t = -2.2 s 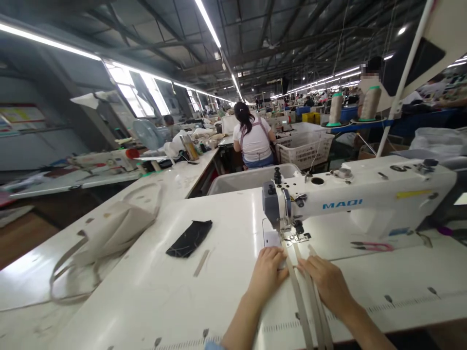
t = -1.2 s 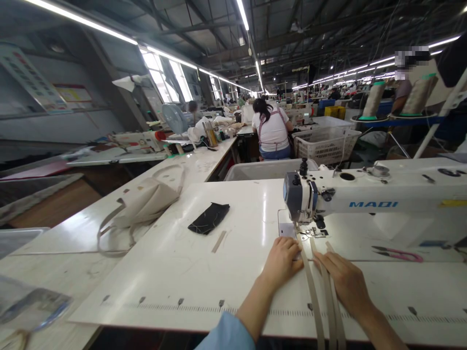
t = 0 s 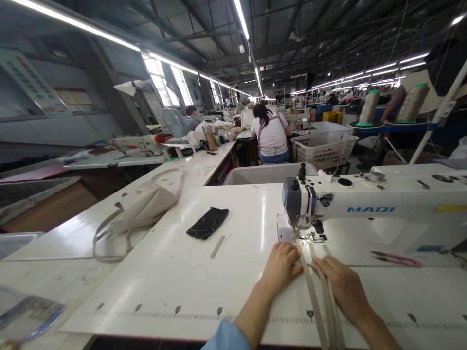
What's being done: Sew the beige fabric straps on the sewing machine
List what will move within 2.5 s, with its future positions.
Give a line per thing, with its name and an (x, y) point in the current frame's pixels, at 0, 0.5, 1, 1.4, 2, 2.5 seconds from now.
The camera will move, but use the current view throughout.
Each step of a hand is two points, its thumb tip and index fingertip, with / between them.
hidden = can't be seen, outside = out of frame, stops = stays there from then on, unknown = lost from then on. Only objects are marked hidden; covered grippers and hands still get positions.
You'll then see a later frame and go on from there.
beige fabric strap: (311, 290) (310, 283) (307, 273) (300, 252) hidden hidden
small bunch of beige fabric straps: (329, 299) (328, 298) (330, 302) (329, 301) (322, 300) (315, 297)
left hand: (303, 264)/(302, 260) (303, 265)/(302, 261) (301, 265)/(303, 261) (305, 267)/(303, 260) (298, 257)/(301, 244) (296, 257)/(301, 245)
right hand: (316, 269)/(313, 262) (317, 271)/(312, 263) (317, 271)/(313, 262) (318, 271)/(312, 262) (309, 267)/(304, 262) (305, 259)/(300, 255)

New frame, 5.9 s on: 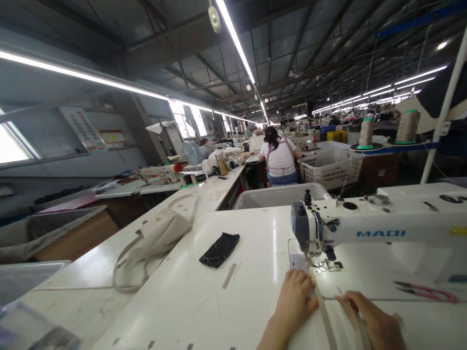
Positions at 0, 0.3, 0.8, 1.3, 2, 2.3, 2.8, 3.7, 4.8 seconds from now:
small bunch of beige fabric straps: (358, 328) (359, 337) (360, 335) (355, 331) (360, 340) (359, 340) (360, 336) (360, 339) (334, 323)
beige fabric strap: (323, 311) (329, 324) (331, 325) (329, 325) (332, 332) (332, 331) (332, 327) (322, 294) hidden
left hand: (319, 298)/(318, 291) (320, 296)/(319, 288) (320, 294)/(320, 288) (319, 294)/(319, 287) (321, 295)/(321, 288) (320, 298)/(321, 290) (320, 300)/(321, 292) (321, 300)/(322, 292) (312, 282)/(319, 274)
right hand: (344, 307)/(342, 306) (345, 310)/(338, 304) (348, 307)/(339, 293) (348, 307)/(336, 297) (345, 307)/(336, 296) (346, 308)/(340, 298) (350, 315)/(339, 301) (351, 316)/(339, 304) (324, 284)/(316, 283)

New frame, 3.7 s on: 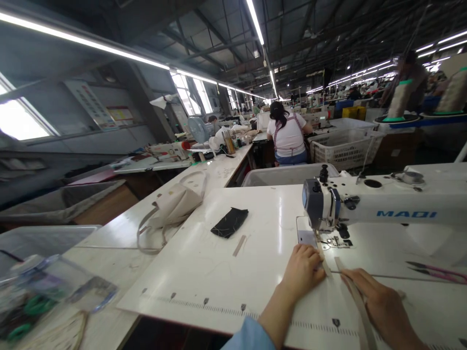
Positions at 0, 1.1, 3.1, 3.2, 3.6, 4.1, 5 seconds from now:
small bunch of beige fabric straps: (359, 305) (335, 290) hidden hidden (365, 293) (353, 277) (344, 272)
beige fabric strap: hidden hidden (313, 258) (319, 266) (333, 290) (323, 272) (319, 266)
left hand: (324, 270)/(325, 264) (316, 255)/(323, 248) (316, 261)/(314, 253) (317, 262)/(316, 254) (323, 266)/(324, 256) (324, 267)/(320, 258) (321, 267)/(318, 260)
right hand: (352, 286)/(341, 275) (327, 257)/(319, 256) unknown

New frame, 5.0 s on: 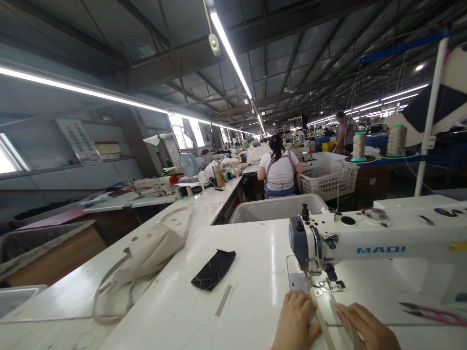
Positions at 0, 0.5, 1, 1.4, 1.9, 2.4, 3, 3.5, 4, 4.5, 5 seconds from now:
small bunch of beige fabric straps: (350, 329) (349, 331) (348, 334) outside outside outside outside outside outside stops
beige fabric strap: (322, 323) (322, 322) (323, 327) outside outside (335, 334) (325, 309) hidden hidden hidden hidden
left hand: (324, 323)/(320, 313) (322, 324)/(319, 313) (324, 324)/(321, 313) (325, 321)/(325, 307) (328, 324)/(326, 309) (330, 321)/(326, 310) (330, 325)/(327, 314) (320, 308)/(326, 305) (318, 306)/(324, 298) (317, 305)/(323, 294) (318, 317)/(325, 306)

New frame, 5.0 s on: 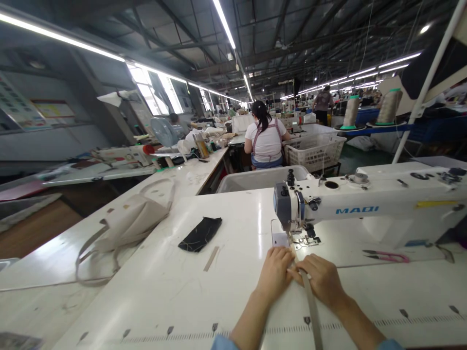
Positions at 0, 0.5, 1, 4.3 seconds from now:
small bunch of beige fabric straps: (311, 301) (303, 283) (304, 284) (309, 301)
left hand: (292, 268)/(298, 260) (288, 274)/(294, 266) (291, 276)/(293, 268) (295, 279)/(297, 274)
right hand: (295, 271)/(299, 274) (292, 270)/(296, 274) (292, 273)/(297, 276) (296, 282)/(296, 284)

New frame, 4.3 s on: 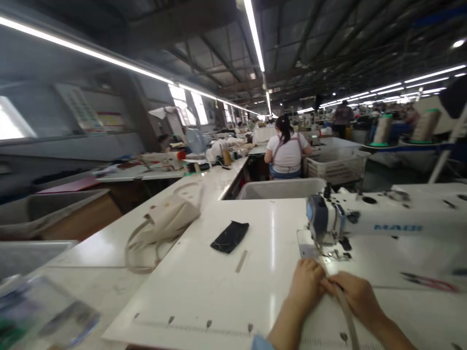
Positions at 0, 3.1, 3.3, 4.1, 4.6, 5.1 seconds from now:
bundle of beige fabric straps: hidden (451, 327) (437, 314) (367, 305) (369, 312) (369, 307)
left hand: (327, 285)/(329, 280) outside (433, 288)/(446, 313) (346, 271)/(353, 283) (331, 270)/(332, 260) (330, 268)/(331, 258)
right hand: (331, 287)/(331, 289) (447, 316)/outside outside (369, 337)/(356, 317) (348, 317)/(341, 304) (346, 308)/(337, 298)

